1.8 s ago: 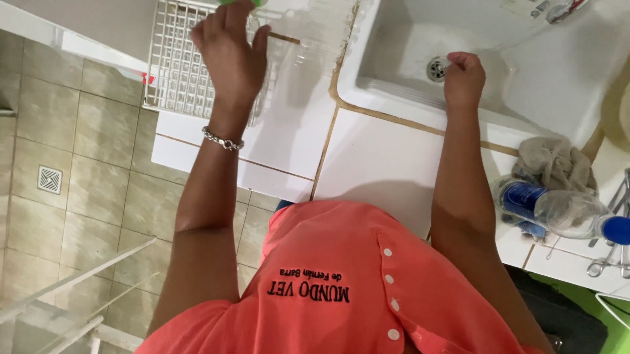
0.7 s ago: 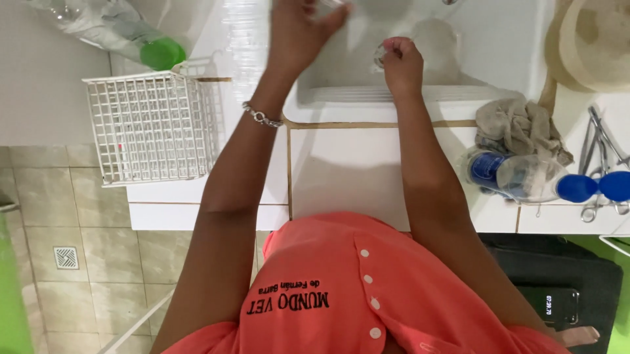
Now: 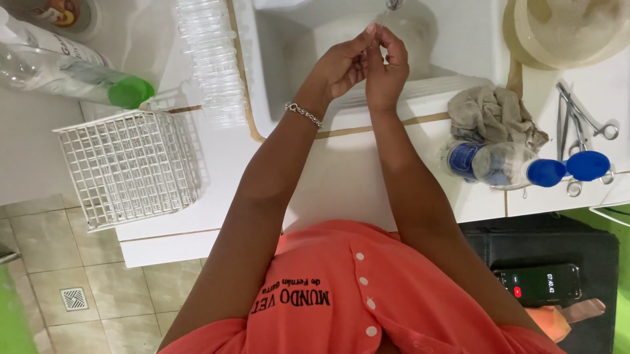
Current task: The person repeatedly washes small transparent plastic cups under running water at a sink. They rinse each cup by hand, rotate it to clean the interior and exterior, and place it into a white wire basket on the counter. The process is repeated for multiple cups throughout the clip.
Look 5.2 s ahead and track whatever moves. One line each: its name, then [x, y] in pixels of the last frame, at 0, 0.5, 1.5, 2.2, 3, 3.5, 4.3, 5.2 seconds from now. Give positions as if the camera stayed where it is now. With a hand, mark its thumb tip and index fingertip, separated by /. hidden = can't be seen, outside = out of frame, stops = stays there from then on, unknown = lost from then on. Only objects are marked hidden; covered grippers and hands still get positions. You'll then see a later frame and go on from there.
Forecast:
small clear plastic tube: [372, 41] [369, 37] [376, 23] [358, 44] [350, 30] [359, 21] [367, 24] [371, 29]
left hand: [374, 27]/[382, 44] [359, 28]/[359, 40] [380, 29]/[390, 15] [353, 46]/[351, 38] [352, 29]/[345, 20] [357, 21]/[357, 17] [362, 18]/[359, 22] [360, 28]/[362, 21]
right hand: [373, 37]/[375, 29] [370, 40]/[375, 28] [364, 40]/[357, 43] [365, 40]/[366, 31] [360, 41]/[362, 31] [347, 49]/[361, 34] [348, 48]/[361, 41] [362, 37]/[361, 43]

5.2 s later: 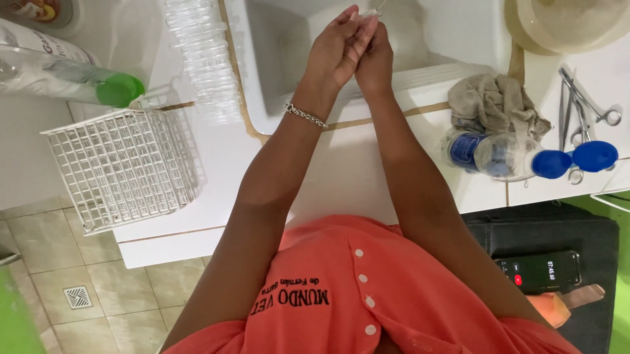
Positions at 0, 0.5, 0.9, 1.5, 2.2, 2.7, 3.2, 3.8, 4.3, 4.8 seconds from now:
small clear plastic tube: [366, 18] [356, 15] [329, 13] [337, 13] [367, 19] [353, 20] [337, 29] [329, 15] [231, 97] [116, 152]
left hand: [355, 17]/[356, 9] [342, 4]/[340, 3] outside [334, 8]/[330, 0] [356, 19]/[356, 15] [343, 11]/outside [329, 26]/outside [327, 26]/[326, 4] [238, 97]/[232, 83] [119, 153]/[105, 143]
right hand: [356, 27]/[356, 33] [354, 46]/[356, 28] [352, 49]/[355, 30] [354, 51]/[355, 31] [363, 27]/[352, 29] [352, 48]/[355, 29] [354, 51]/[354, 31] stops

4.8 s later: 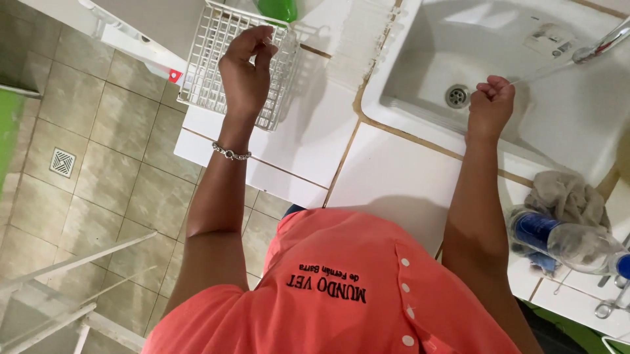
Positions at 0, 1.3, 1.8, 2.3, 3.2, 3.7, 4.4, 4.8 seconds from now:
small clear plastic tube: hidden hidden hidden hidden [545, 71] [518, 77] [521, 75] [530, 70]
left hand: [269, 48]/[271, 32] [374, 41]/outside [395, 22]/outside [396, 21]/outside [553, 63]/[544, 74] [517, 68]/[516, 80] [518, 77]/[543, 55] [520, 79]/[547, 56]
right hand: [480, 96]/[489, 80] [480, 94]/[491, 78] [477, 93]/[488, 77] [479, 94]/[489, 77] [533, 97]/[544, 80] [523, 81]/[531, 74] [507, 83]/[508, 75] [504, 83]/[506, 73]

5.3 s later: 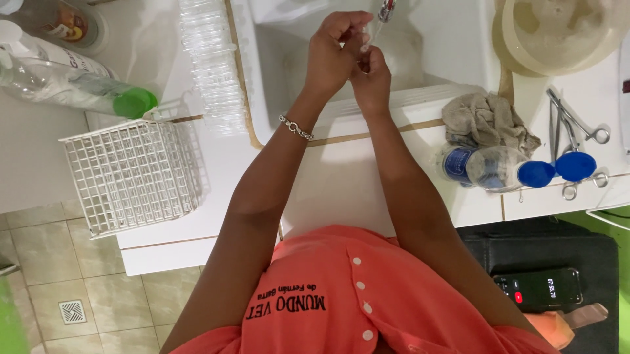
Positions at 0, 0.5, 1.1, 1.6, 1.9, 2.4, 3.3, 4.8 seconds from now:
small clear plastic tube: [366, 35] [358, 53] [345, 39] [351, 13] [355, 13] [354, 28] [364, 54] [320, 69]
left hand: [355, 37]/[367, 18] [353, 58]/[353, 52] [344, 32]/[344, 22] [347, 19]/[356, 5] [349, 16]/[359, 6] [338, 22]/[335, 17] [362, 57]/[363, 55] [314, 76]/[318, 64]
right hand: [349, 61]/[354, 58] [362, 48]/[362, 42] [350, 54]/[353, 43] [342, 60]/[353, 45] [346, 62]/[354, 48] [350, 58]/[356, 42] [366, 51]/[369, 39] [339, 67]/[335, 58]

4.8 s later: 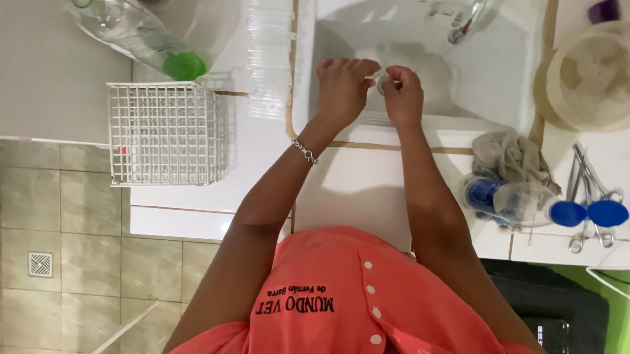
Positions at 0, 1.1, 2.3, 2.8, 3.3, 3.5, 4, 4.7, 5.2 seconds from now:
small clear plastic tube: [375, 76] [337, 111] [186, 123] hidden hidden hidden hidden hidden hidden
small clear plastic tube: hidden outside [418, 72] [419, 75] [416, 67] [421, 66] [416, 69] [432, 60] [443, 52]
left hand: [367, 81]/[375, 71] [333, 112]/[339, 105] [192, 123]/[181, 110] [240, 115]/[240, 112] [418, 71]/[426, 56] [419, 63]/[423, 63] [407, 62]/[418, 57] [372, 85]/[369, 82] [374, 85]/[371, 83]
right hand: [390, 79]/[388, 70] outside [415, 77]/[415, 77] [417, 73]/[417, 78] [419, 73]/[414, 86] [417, 71]/[413, 76] [419, 70]/[412, 71] [420, 65]/[424, 59] [431, 54]/[436, 55]

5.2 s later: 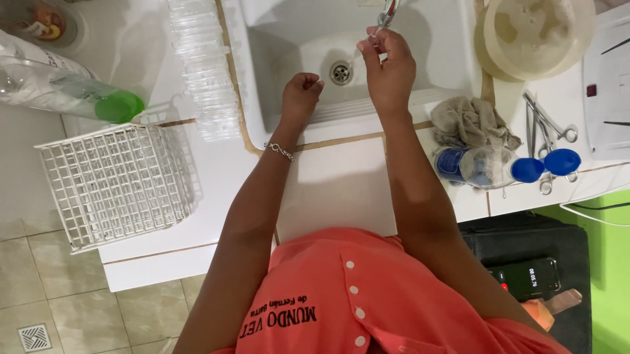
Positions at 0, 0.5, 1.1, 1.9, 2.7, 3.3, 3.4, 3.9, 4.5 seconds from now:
small clear plastic tube: [375, 38] [373, 43] [365, 53] [320, 51] [349, 40] [345, 50] [332, 53] [332, 89] [112, 188]
left hand: [321, 82]/[318, 80] [321, 83]/[319, 81] [321, 81]/[319, 81] [321, 60]/[319, 45] [350, 41]/[352, 36] [335, 63]/[341, 54] [323, 68]/[328, 58] [315, 100]/[334, 80] [122, 186]/[104, 178]
right hand: [364, 43]/[370, 43] [367, 46]/[383, 32] [367, 49]/[364, 51] [330, 58]/[333, 43] [368, 60]/[362, 59] [365, 63]/[363, 61] [361, 62]/[360, 62] [354, 70]/[349, 70] [349, 73]/[346, 73]

